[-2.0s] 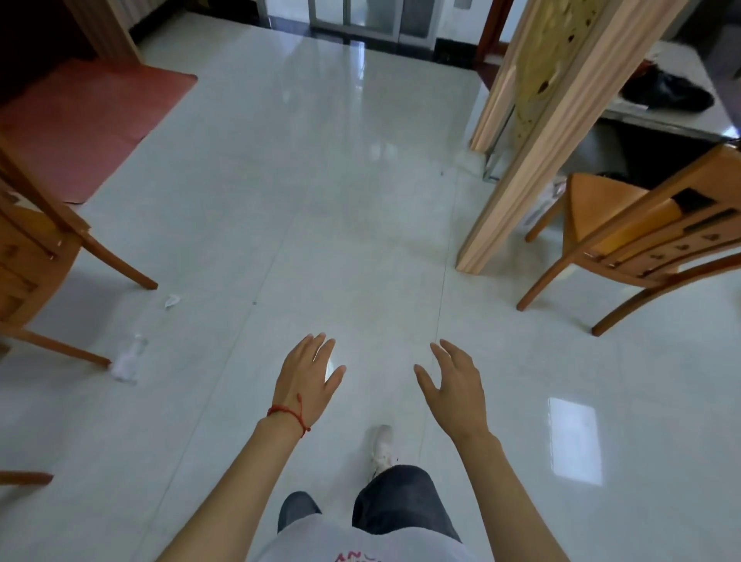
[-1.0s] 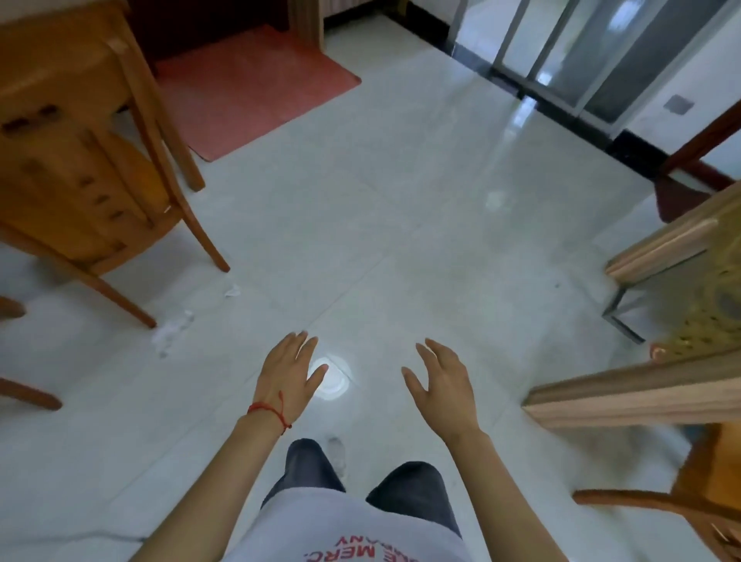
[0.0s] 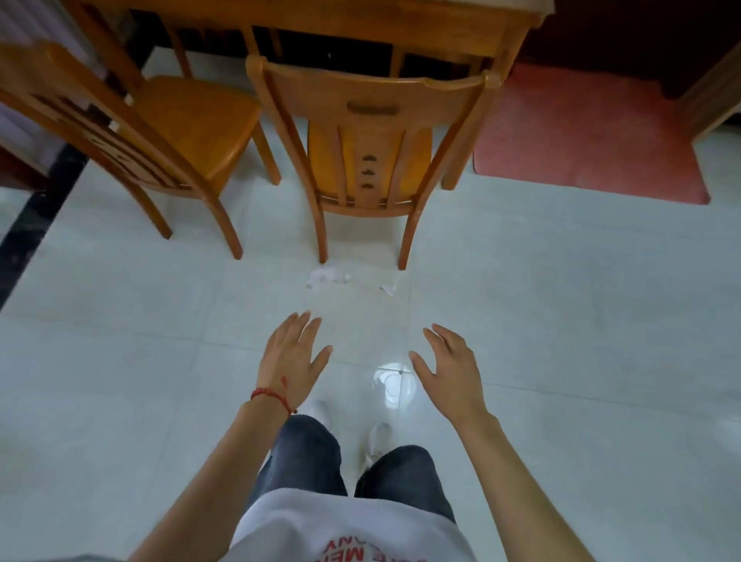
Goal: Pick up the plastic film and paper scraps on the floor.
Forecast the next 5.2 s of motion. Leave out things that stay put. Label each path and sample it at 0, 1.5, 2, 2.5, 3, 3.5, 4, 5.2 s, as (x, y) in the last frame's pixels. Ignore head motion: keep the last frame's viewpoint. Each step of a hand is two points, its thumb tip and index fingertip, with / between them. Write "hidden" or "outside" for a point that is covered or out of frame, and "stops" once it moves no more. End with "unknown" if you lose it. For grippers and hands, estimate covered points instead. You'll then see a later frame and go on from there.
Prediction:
crumpled clear plastic film: (326, 277) (326, 277) (326, 277) (326, 270) (341, 276) (347, 286) (349, 285) (297, 233)
white paper scrap: (389, 289) (389, 289) (389, 289) (389, 289) (389, 289) (384, 289) (384, 292) (358, 225)
left hand: (327, 343)/(314, 316) (341, 271)/(332, 259) (333, 277)/(326, 268) (327, 269)/(314, 268) (337, 278)/(333, 284) (343, 289)/(336, 297) (345, 290)/(338, 298) (289, 238)/(275, 252)
right hand: (413, 352)/(425, 329) (391, 276)/(397, 266) (391, 284)/(396, 275) (381, 292)/(382, 283) (385, 291)/(388, 282) (387, 292)/(384, 287) (383, 294)/(384, 293) (352, 226)/(354, 219)

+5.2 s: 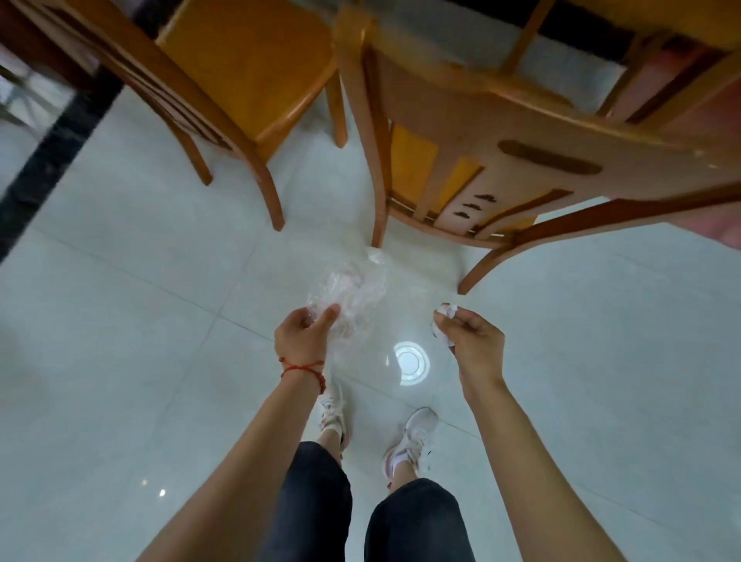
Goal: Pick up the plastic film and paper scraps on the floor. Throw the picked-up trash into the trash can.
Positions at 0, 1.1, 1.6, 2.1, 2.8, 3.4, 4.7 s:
crumpled clear plastic film: (348, 295) outside outside outside outside outside outside
white paper scrap: (445, 322) (205, 475) outside outside outside outside outside
left hand: (336, 304)/(311, 331) outside outside outside outside outside outside
right hand: (433, 314)/(439, 304) (184, 478)/(177, 471) outside outside outside outside outside

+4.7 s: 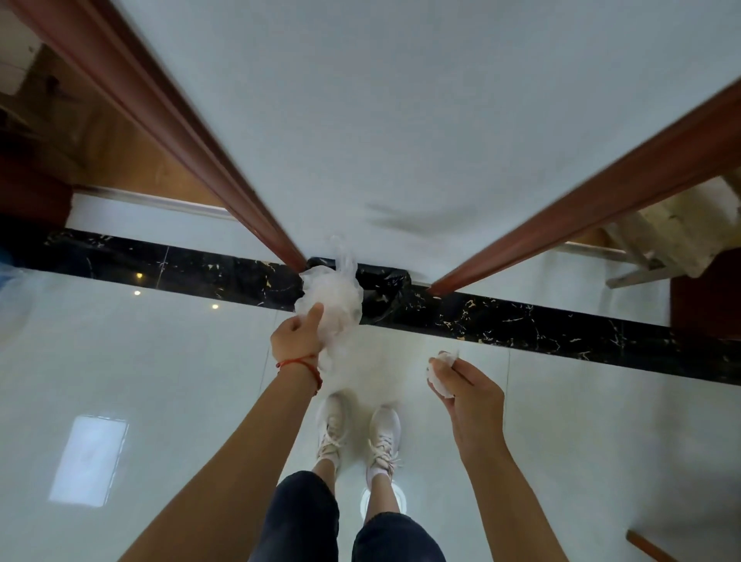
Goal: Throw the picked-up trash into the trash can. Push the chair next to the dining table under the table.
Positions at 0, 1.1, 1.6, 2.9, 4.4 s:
crumpled clear plastic film: (331, 297) (344, 286) (344, 286) hidden hidden
white paper scrap: (441, 373) (378, 294) (364, 288) hidden hidden
left hand: (320, 305)/(315, 329) (306, 336)/(295, 313) (303, 332)/(289, 310) (503, 465)/(509, 390) outside
right hand: (431, 361)/(431, 358) (377, 292)/(373, 302) (376, 305)/(384, 295) outside/(669, 533) outside

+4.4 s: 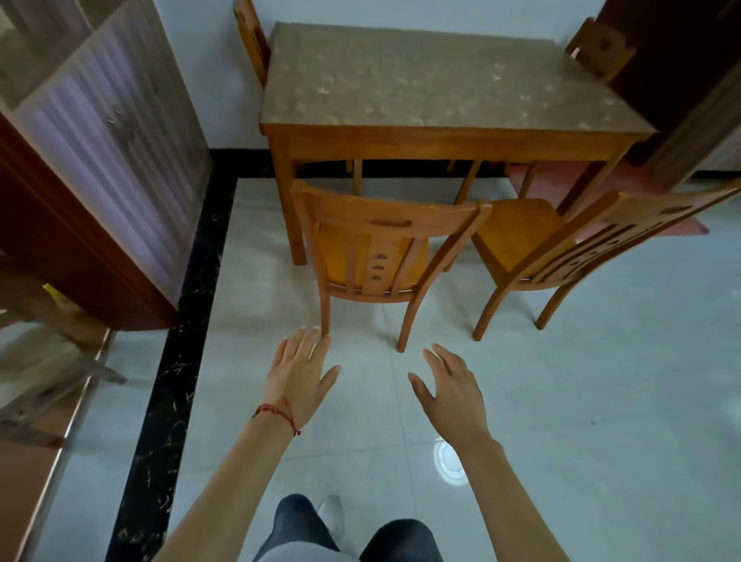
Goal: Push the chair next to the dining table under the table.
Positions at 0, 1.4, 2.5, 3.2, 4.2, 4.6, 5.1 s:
wooden dining chair: (376, 255) (374, 256) (379, 240) (383, 215) (379, 199) stops
left hand: (334, 365)/(322, 337) (351, 196)/(353, 205) (376, 169)/(375, 183) (390, 134)/(393, 139) (375, 101)/(378, 106) stops
right hand: (411, 372)/(425, 349) (429, 197)/(426, 203) (443, 172)/(441, 178) (446, 132)/(446, 140) (428, 99)/(427, 110) (428, 100)/(428, 109) (433, 109)/(434, 116)

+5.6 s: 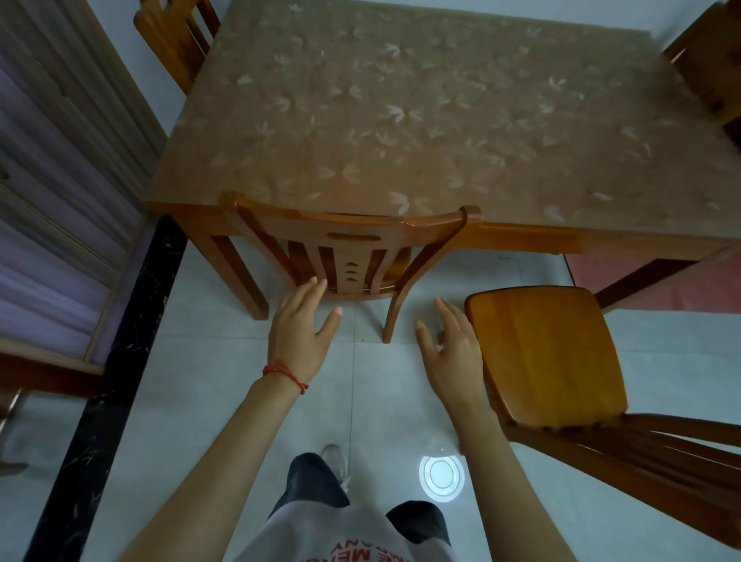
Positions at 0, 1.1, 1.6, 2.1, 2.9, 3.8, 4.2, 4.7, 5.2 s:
left hand: (337, 308)/(322, 280) outside/(634, 546) outside outside outside outside outside outside outside
right hand: (416, 321)/(435, 299) outside outside outside outside outside outside outside outside

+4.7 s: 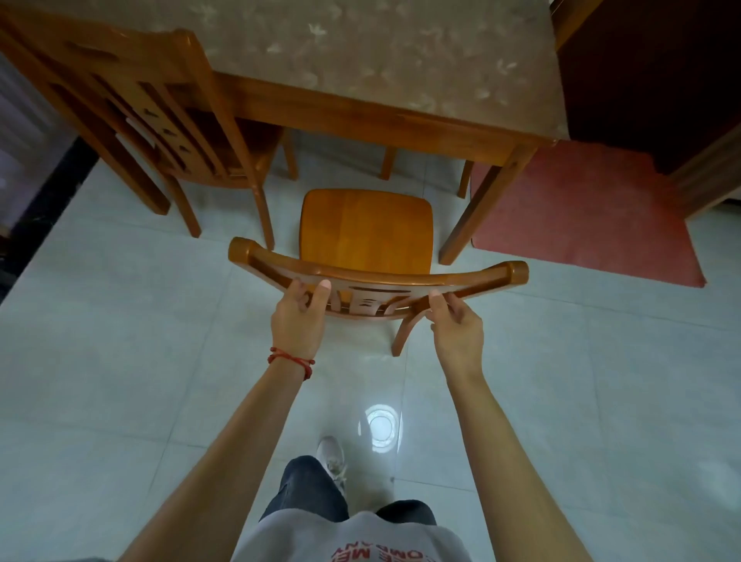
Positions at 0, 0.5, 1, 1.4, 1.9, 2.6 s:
wooden dining chair: (367, 264) (366, 267) (368, 239) (372, 221) (370, 206) (377, 192)
left hand: (324, 278)/(328, 289) (332, 256)/(323, 277) (324, 199)/(319, 217) (331, 154)/(328, 173) (336, 104)/(333, 119) (347, 70)/(343, 82)
right hand: (433, 289)/(422, 294) (425, 263)/(416, 280) (411, 211)/(402, 230) (413, 166)/(404, 185) (410, 117)/(401, 137) (414, 80)/(406, 94)

